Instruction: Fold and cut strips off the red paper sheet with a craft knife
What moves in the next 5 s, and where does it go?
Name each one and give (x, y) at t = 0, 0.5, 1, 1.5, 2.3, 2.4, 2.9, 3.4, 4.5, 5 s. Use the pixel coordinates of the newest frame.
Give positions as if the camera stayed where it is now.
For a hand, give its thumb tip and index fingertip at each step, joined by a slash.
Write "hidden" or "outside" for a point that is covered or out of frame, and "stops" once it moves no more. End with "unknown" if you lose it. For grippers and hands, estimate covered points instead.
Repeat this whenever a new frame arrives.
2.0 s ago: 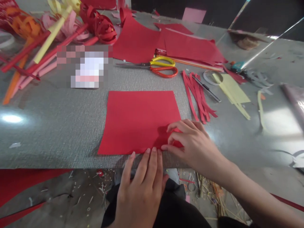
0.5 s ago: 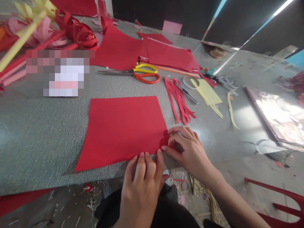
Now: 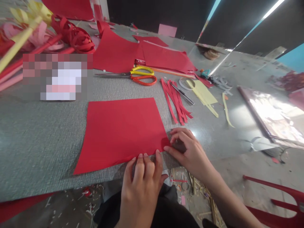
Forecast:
red paper sheet: (122, 133) (122, 133) (132, 128) (133, 127) (134, 129) (134, 128) (135, 128) (134, 130) (115, 116) (108, 113)
craft knife: (183, 94) (183, 94) (183, 94) (183, 94) (183, 94) (183, 94) (183, 94) (183, 94) (184, 93) (169, 125)
left hand: (158, 170)/(158, 154) (158, 171)/(156, 153) (149, 175)/(150, 157) (113, 159)/(110, 166) (87, 168)/(82, 178) (79, 174)/(78, 176) (152, 184)/(142, 156) (108, 199)/(94, 172) (146, 120)/(146, 108) (142, 119)/(139, 102)
right hand: (167, 146)/(171, 145) (182, 145)/(175, 144) (160, 171)/(152, 155) (137, 196)/(142, 156) (143, 182)/(142, 156) (144, 181)/(142, 156) (156, 174)/(144, 158) (145, 180)/(142, 157) (182, 92)/(182, 93) (173, 130)/(166, 123)

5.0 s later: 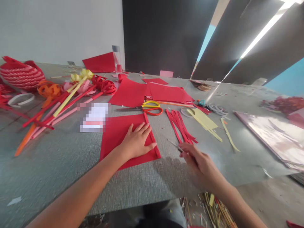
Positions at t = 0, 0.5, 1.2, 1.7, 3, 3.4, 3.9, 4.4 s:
craft knife: (181, 149) (173, 171) (177, 174) (176, 171) (164, 150) (160, 140) (156, 130) (153, 122)
left hand: (155, 144)/(152, 129) (158, 150)/(153, 129) (157, 150)/(151, 128) (157, 151)/(151, 127) (159, 152)/(151, 128) (158, 151)/(151, 127) (159, 153)/(152, 128) (160, 154)/(152, 128)
right hand: (184, 154)/(177, 148) (186, 181)/(173, 172) (195, 190)/(178, 176) (191, 184)/(177, 173) (172, 155)/(164, 148) (167, 145)/(160, 139) (161, 134)/(157, 132) (156, 123)/(154, 124)

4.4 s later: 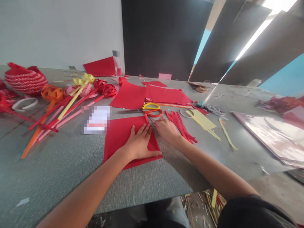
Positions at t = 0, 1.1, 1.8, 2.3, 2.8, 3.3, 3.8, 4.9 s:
red paper sheet: (130, 141) (133, 139) (134, 138) (134, 138) (134, 138) (134, 138) (133, 137) (144, 166)
craft knife: (155, 123) (172, 134) (198, 128) (196, 129) (196, 130) (197, 129) (196, 129) (200, 134)
red paper strip: hidden (170, 140) (179, 137) stops
left hand: (162, 153)/(153, 129) (160, 157)/(156, 133) (158, 157)/(156, 134) (157, 158)/(156, 134) (157, 157)/(157, 135) (158, 157)/(156, 134) (160, 159)/(157, 137) (148, 206)/(153, 203)
right hand: (157, 124)/(155, 125) (172, 137)/(169, 128) (195, 129)/(193, 125) (198, 132)/(195, 129) (198, 132)/(195, 129) (199, 132)/(195, 127) (198, 132)/(195, 128) (173, 199)/(169, 192)

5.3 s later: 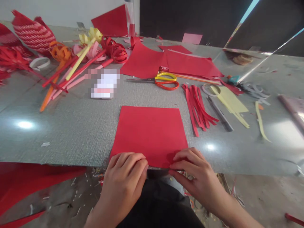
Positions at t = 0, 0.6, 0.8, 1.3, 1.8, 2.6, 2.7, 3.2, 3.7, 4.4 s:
red paper sheet: (149, 136) (149, 131) stops
left hand: (144, 164)/(149, 164) (143, 158)/(145, 161) (144, 154)/(141, 160) (143, 153)/(138, 159) (157, 155)/(156, 157) (158, 152)/(155, 156) (158, 152)/(155, 157) (159, 152)/(154, 156) (172, 151)/(168, 153) (172, 150)/(168, 154)
right hand: (172, 169)/(170, 169) (172, 156)/(171, 160) (171, 154)/(176, 158) (169, 152)/(177, 155) (171, 151)/(177, 154) (179, 153)/(182, 156) (181, 152)/(184, 155) (184, 152)/(187, 156) (184, 153)/(184, 149) (191, 157)/(187, 153)

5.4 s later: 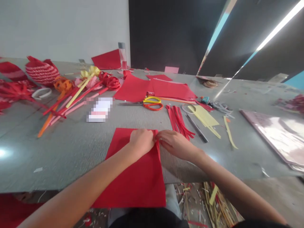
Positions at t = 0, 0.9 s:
red paper sheet: (133, 166) (133, 147)
left hand: (152, 136)/(150, 144) (154, 148)/(158, 142)

